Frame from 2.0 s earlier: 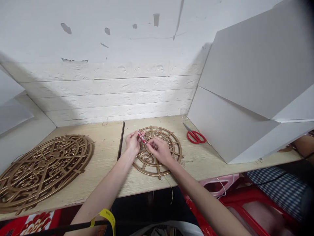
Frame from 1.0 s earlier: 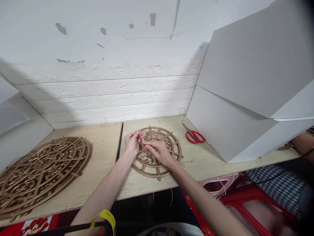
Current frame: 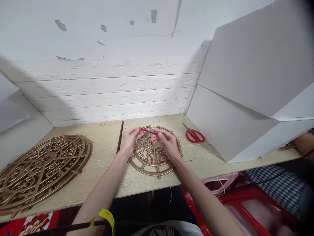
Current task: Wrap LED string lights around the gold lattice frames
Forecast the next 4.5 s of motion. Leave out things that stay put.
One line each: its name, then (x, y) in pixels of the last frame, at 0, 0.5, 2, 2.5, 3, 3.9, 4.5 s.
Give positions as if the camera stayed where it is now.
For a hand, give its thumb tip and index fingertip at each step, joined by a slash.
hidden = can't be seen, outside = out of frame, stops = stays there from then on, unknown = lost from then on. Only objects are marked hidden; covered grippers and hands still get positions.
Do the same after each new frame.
small red battery pack: (149, 130) (151, 129) (142, 131) (141, 131) (140, 131) (144, 134) (145, 134)
left hand: (140, 129)/(140, 127) (141, 128)/(140, 127) (138, 127)/(135, 128) (136, 127)/(133, 127) (134, 127)/(132, 127) (139, 129)/(136, 129) (140, 129)/(138, 130)
right hand: (159, 134)/(154, 131) (162, 132)/(158, 129) (173, 137)/(172, 131) (212, 179)/(206, 172) (151, 147)/(150, 149) (150, 139)/(151, 143) (150, 138)/(152, 144)

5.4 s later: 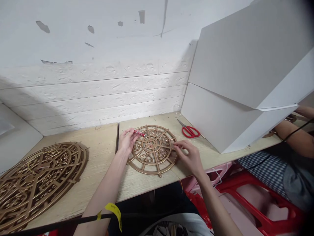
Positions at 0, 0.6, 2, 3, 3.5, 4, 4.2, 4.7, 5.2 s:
right hand: (175, 146)/(173, 146) (183, 182)/(173, 179) (143, 132)/(143, 135) (145, 131)/(145, 134) (145, 132)/(146, 135) (146, 134)/(142, 132) stops

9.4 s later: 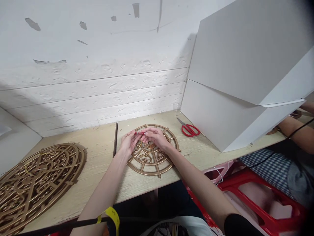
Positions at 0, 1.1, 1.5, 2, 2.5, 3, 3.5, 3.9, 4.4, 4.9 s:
small red battery pack: (139, 132) (139, 133) (139, 133) (137, 132) (137, 131) (136, 131) (136, 131) (136, 131) (136, 132) (134, 129)
left hand: (135, 131)/(135, 131) (135, 131)/(135, 131) (135, 132)/(134, 131) (132, 128)/(128, 129) (136, 127)/(131, 128) (128, 125)/(124, 128) (128, 127)/(125, 129) (129, 127)/(125, 128) (130, 127)/(126, 129) (127, 128)/(125, 129)
right hand: (145, 134)/(141, 132) (144, 134)/(140, 133) (144, 135)/(140, 133) (142, 135)/(140, 131) (143, 134)/(143, 135) (183, 183)/(176, 182) (182, 147)/(183, 146) (173, 142)/(173, 142) (156, 136)/(155, 136) (145, 128)/(145, 128)

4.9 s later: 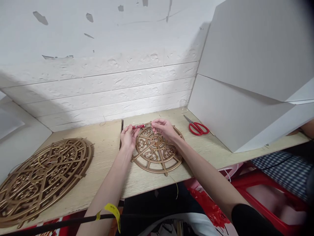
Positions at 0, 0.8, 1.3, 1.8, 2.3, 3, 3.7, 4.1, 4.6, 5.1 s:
small red battery pack: (139, 126) (141, 127) (142, 127) (142, 128) (140, 128) (141, 128) (141, 129) (135, 126) (138, 128) (141, 134)
left hand: (132, 125)/(131, 126) (135, 126)/(134, 127) (136, 127)/(135, 126) (135, 125)/(131, 126) (135, 124)/(129, 126) (135, 125)/(132, 127) (135, 125)/(132, 127) (129, 124)/(128, 126) (132, 122)/(129, 123) (142, 124)/(136, 117)
right hand: (152, 125)/(152, 125) (148, 126)/(148, 127) (149, 126)/(149, 128) (149, 128)/(149, 130) (148, 130)/(147, 130) (149, 128)/(147, 130) (148, 129)/(147, 132) (174, 109)/(170, 111) (159, 121)/(156, 121) (165, 119)/(165, 116)

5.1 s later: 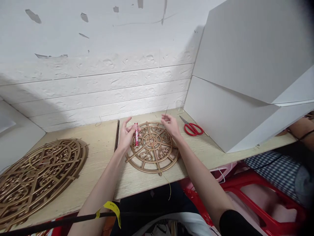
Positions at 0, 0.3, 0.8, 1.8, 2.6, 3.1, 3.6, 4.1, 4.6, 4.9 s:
small red battery pack: (136, 134) (143, 130) (142, 132) (141, 141) stops
left hand: (138, 124)/(132, 117) (145, 132)/(144, 127) (145, 129)/(143, 127) (148, 133)/(148, 126) (149, 133)/(149, 128) (149, 133)/(148, 131) (146, 130)/(143, 129) stops
right hand: (161, 119)/(161, 116) (161, 117)/(159, 118) (152, 141)/(152, 142) (148, 131)/(148, 130) (149, 131)/(148, 130) (148, 132)/(148, 132) (158, 119)/(158, 120) (157, 135)/(156, 136) (150, 140)/(146, 139) (147, 143)/(144, 141)

